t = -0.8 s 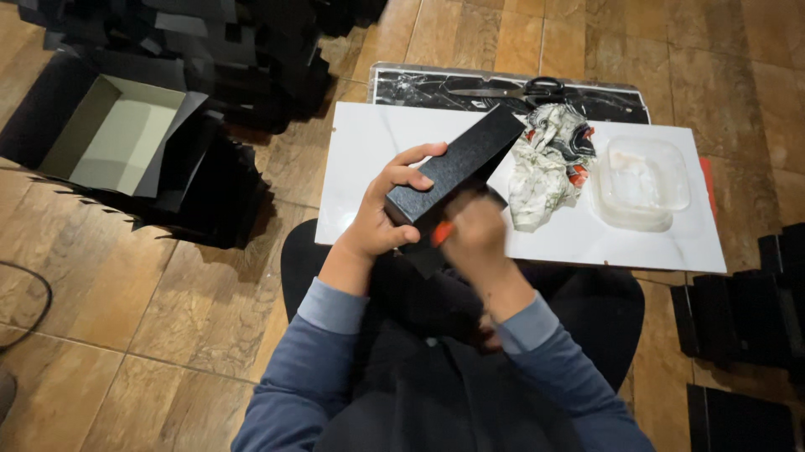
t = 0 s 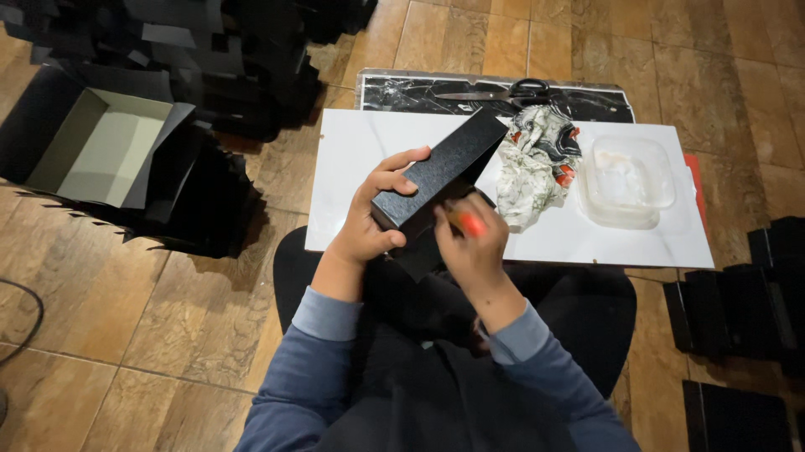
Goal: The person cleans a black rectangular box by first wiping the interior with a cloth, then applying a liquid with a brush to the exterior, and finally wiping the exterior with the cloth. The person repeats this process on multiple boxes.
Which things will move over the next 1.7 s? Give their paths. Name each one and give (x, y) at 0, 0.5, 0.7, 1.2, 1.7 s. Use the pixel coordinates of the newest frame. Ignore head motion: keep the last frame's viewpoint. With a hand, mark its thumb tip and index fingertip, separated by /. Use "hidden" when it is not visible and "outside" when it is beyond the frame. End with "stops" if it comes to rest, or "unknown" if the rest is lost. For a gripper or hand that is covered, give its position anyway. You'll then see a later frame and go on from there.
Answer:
small orange-handled tool: (467, 222) (436, 249) (437, 237) (478, 214) (444, 266)
right hand: (439, 213)/(445, 214) (438, 242)/(440, 249) (454, 225)/(449, 225) (459, 201)/(465, 199) (419, 253)/(427, 255)

